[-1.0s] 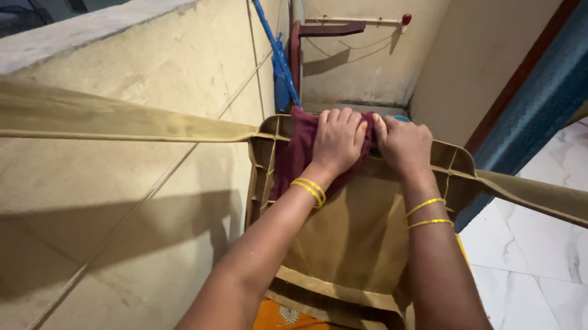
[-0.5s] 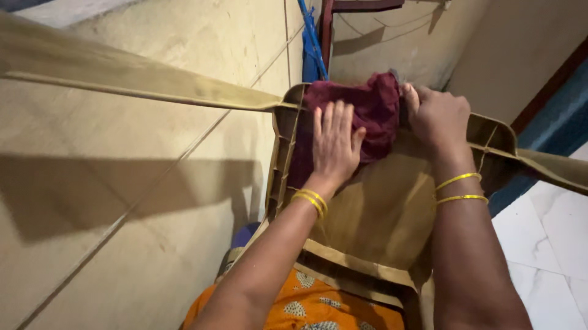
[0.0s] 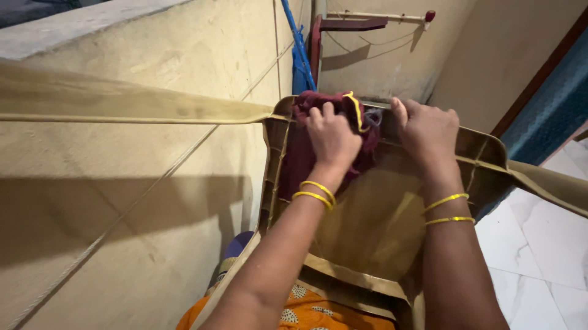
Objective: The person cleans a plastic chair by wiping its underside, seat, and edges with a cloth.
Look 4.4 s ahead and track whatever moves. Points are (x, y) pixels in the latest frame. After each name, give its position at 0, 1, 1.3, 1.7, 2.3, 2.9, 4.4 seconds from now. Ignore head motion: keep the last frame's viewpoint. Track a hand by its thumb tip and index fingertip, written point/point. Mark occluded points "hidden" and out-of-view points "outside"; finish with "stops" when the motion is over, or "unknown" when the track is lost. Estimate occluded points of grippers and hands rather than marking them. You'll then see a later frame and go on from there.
maroon cloth: (326, 138) (298, 111) (290, 156) (333, 156) (309, 145) (293, 138) (354, 142)
left hand: (355, 127)/(341, 123) (314, 111)/(296, 100) (305, 104)/(292, 94) (337, 155)/(332, 148) unknown

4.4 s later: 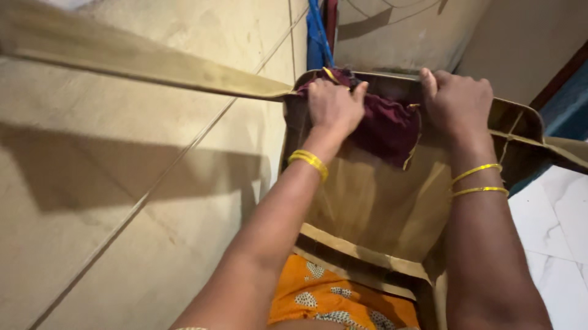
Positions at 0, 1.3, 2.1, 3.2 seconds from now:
maroon cloth: (372, 117) (385, 126) (406, 111) (395, 126)
left hand: (360, 87)/(339, 97) (379, 102)/(372, 98) (418, 115)/(417, 101) (376, 59)/(355, 78)
right hand: (423, 73)/(436, 91) (428, 74)/(435, 91) (426, 74)/(432, 91) (410, 91)/(431, 91)

